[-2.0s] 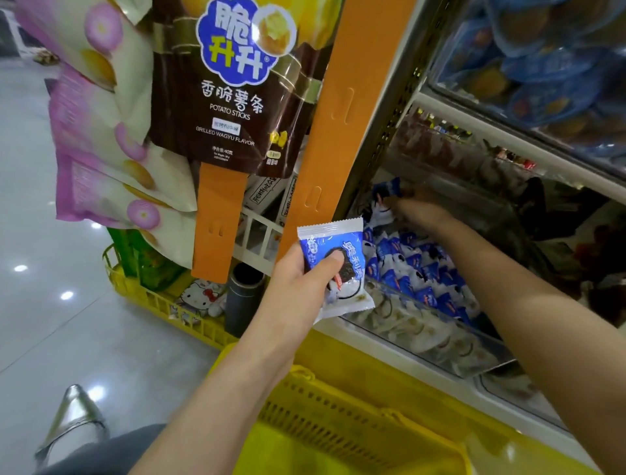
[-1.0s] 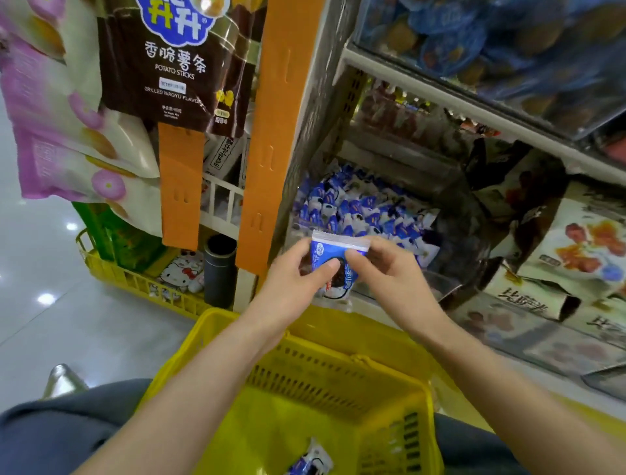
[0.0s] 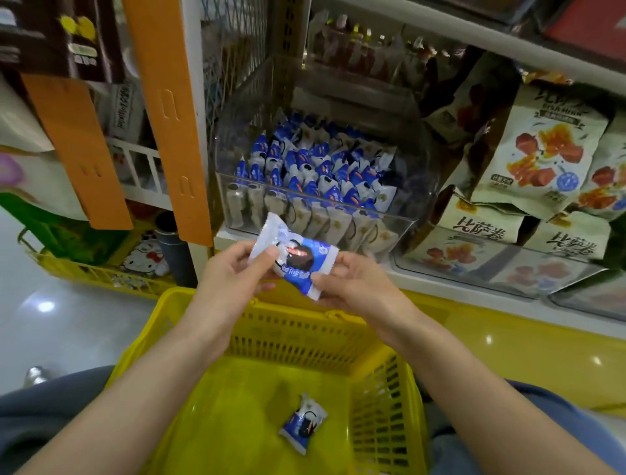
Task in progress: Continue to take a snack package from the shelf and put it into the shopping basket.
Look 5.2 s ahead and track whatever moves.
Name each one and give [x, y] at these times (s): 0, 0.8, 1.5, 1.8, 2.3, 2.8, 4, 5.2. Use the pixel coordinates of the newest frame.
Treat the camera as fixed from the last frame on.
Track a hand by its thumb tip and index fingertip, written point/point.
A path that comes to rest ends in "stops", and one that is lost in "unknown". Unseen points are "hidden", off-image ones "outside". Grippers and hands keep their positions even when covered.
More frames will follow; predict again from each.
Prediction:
blue and white cookie packet: [295, 257] [286, 294] [280, 258] [278, 258] [302, 268] [299, 270] [299, 276] [257, 231]
left hand: [275, 247]/[283, 244] [287, 257]/[290, 273] [268, 236]/[296, 254] [267, 253]/[279, 246] [301, 276]/[299, 245] [283, 273]/[299, 251] [293, 256]/[298, 268] [254, 226]/[254, 215]
right hand: [306, 276]/[304, 265] [292, 263]/[296, 269] [292, 275]/[294, 272] [294, 266]/[307, 244] [302, 257]/[295, 270] [294, 263]/[295, 253] [269, 291]/[300, 249] [264, 257]/[267, 229]

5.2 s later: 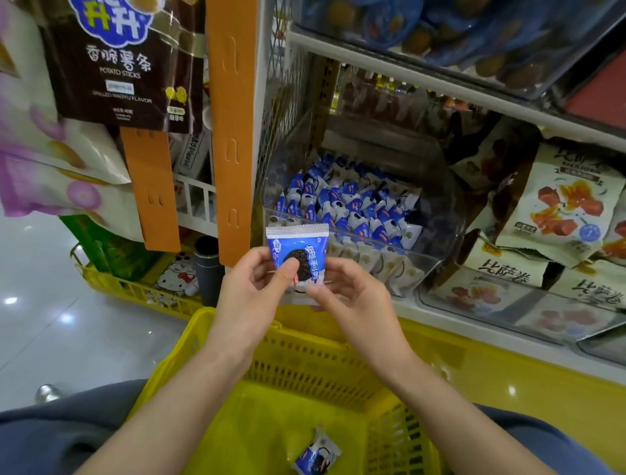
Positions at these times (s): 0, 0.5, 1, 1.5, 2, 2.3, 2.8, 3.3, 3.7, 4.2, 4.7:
blue and white cookie packet: [298, 261] [271, 221] [272, 195] [273, 195] [305, 220] [305, 229] [306, 216] [346, 162] [327, 170] [322, 170] hidden
blue and white cookie packet: hidden hidden hidden [354, 167] [343, 227] [314, 224] [264, 219] [273, 226] [277, 225] [285, 225] [305, 264]
left hand: [297, 258]/[296, 248] [266, 214]/[265, 209] [264, 186]/[266, 182] [266, 185]/[265, 177] [294, 204]/[296, 204] [288, 207]/[298, 205] [280, 197]/[276, 200] [260, 205]/[269, 204] [265, 202]/[276, 203] [279, 205]/[281, 211] [304, 242]/[314, 238]
right hand: [303, 286]/[308, 260] [327, 196]/[322, 184] [340, 179]/[357, 193] [354, 152]/[361, 160] [328, 202]/[323, 200] [327, 207]/[326, 208] [299, 229]/[305, 212] [353, 162]/[355, 160] [326, 172]/[331, 168] [315, 164]/[328, 175] [315, 231]/[309, 232]

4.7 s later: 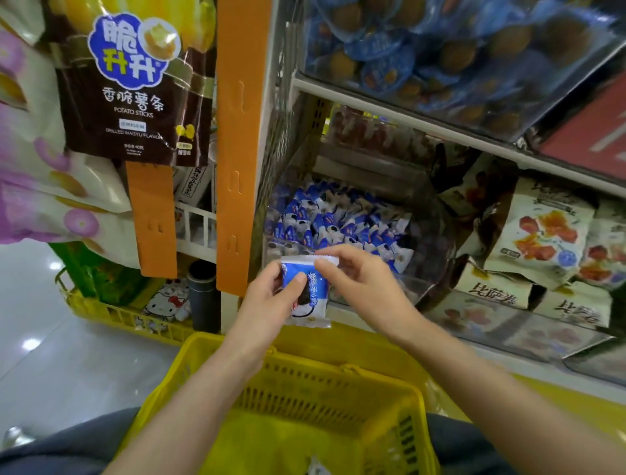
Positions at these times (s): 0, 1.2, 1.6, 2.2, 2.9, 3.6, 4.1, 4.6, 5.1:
blue and white cookie packet: [306, 291] [312, 304] [319, 331] [327, 321] [309, 290] [331, 305] [320, 316] [309, 324] [310, 317]
left hand: [304, 269]/[314, 264] [292, 277]/[302, 283] [316, 292]/[318, 309] [316, 297]/[308, 293] [297, 283]/[300, 267] [322, 309]/[326, 295] [307, 309]/[308, 291] [298, 293]/[301, 313] [302, 293]/[311, 297]
right hand: [315, 259]/[310, 259] [316, 317]/[324, 285] [319, 295]/[315, 297] [337, 289]/[334, 292] [328, 294]/[330, 285] [327, 300]/[329, 307] [308, 313]/[314, 303] [297, 332]/[307, 305] [304, 315]/[312, 295]

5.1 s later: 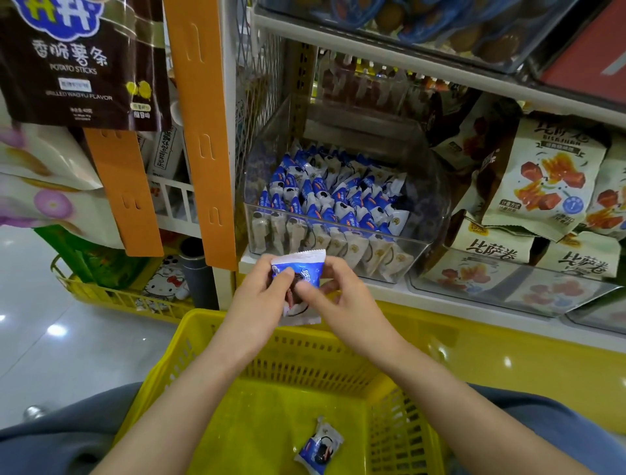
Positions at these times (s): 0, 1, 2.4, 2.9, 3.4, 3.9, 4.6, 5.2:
blue and white cookie packet: [298, 286] [302, 259] [324, 162] hidden hidden hidden hidden hidden
blue and white cookie packet: hidden hidden hidden hidden [351, 172] [341, 145] [302, 292] [327, 272]
left hand: [289, 262]/[298, 265] [302, 259]/[299, 243] [299, 199]/[296, 220] [300, 201]/[297, 218] [298, 201]/[296, 220] [301, 202]/[305, 209] [304, 257]/[305, 269] [317, 281]/[315, 275]
right hand: [292, 284]/[300, 263] [310, 270]/[309, 262] [325, 165]/[333, 157] [332, 159]/[332, 161] [339, 179]/[352, 183] [343, 131]/[347, 122] [310, 265]/[307, 269] [349, 261]/[348, 264]

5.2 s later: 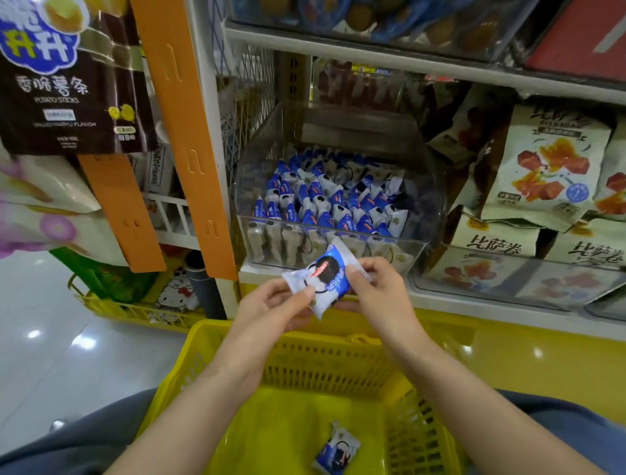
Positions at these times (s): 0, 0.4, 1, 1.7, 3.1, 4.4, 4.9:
blue and white cookie packet: [324, 277] [298, 321] [306, 328] [295, 270] [310, 297] [298, 282] [303, 265]
left hand: [313, 288]/[312, 281] [298, 283]/[299, 298] [308, 282]/[311, 301] [283, 266]/[284, 252] [303, 277]/[297, 274] [272, 260]/[289, 266] [292, 252]/[302, 250]
right hand: [347, 265]/[345, 268] [297, 329]/[310, 288] [305, 295]/[308, 298] [304, 307]/[298, 299] [299, 304]/[314, 289] [301, 295]/[310, 272] [319, 276]/[327, 256]

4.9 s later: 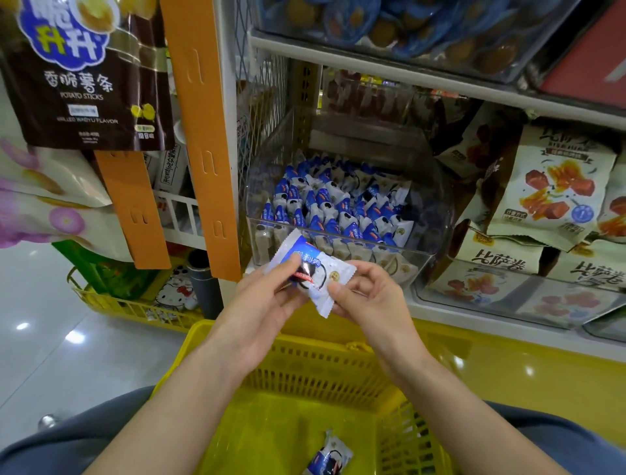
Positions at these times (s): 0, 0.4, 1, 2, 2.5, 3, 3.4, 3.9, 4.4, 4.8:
blue and white cookie packet: [310, 271] [318, 258] [276, 183] [274, 188] [280, 211] [288, 225] [349, 164] [349, 187] [334, 187] hidden
blue and white cookie packet: hidden hidden hidden [361, 179] [311, 190] [250, 229] [259, 215] [269, 204] [280, 210] [285, 211]
left hand: [300, 257]/[309, 256] [319, 259]/[313, 240] [278, 179]/[274, 174] [270, 181]/[267, 172] [271, 203]/[270, 197] [276, 217]/[280, 203] [253, 197]/[257, 187] [262, 186]/[268, 182] [274, 192]/[278, 185] [284, 195]/[284, 184]
right hand: [325, 283]/[333, 263] [329, 270]/[325, 259] [355, 173]/[360, 178] [362, 169]/[369, 175] [299, 199]/[301, 202] [286, 217]/[278, 228] [347, 158]/[349, 174] [346, 192]/[357, 183] [322, 182]/[342, 192] [340, 151]/[343, 177]

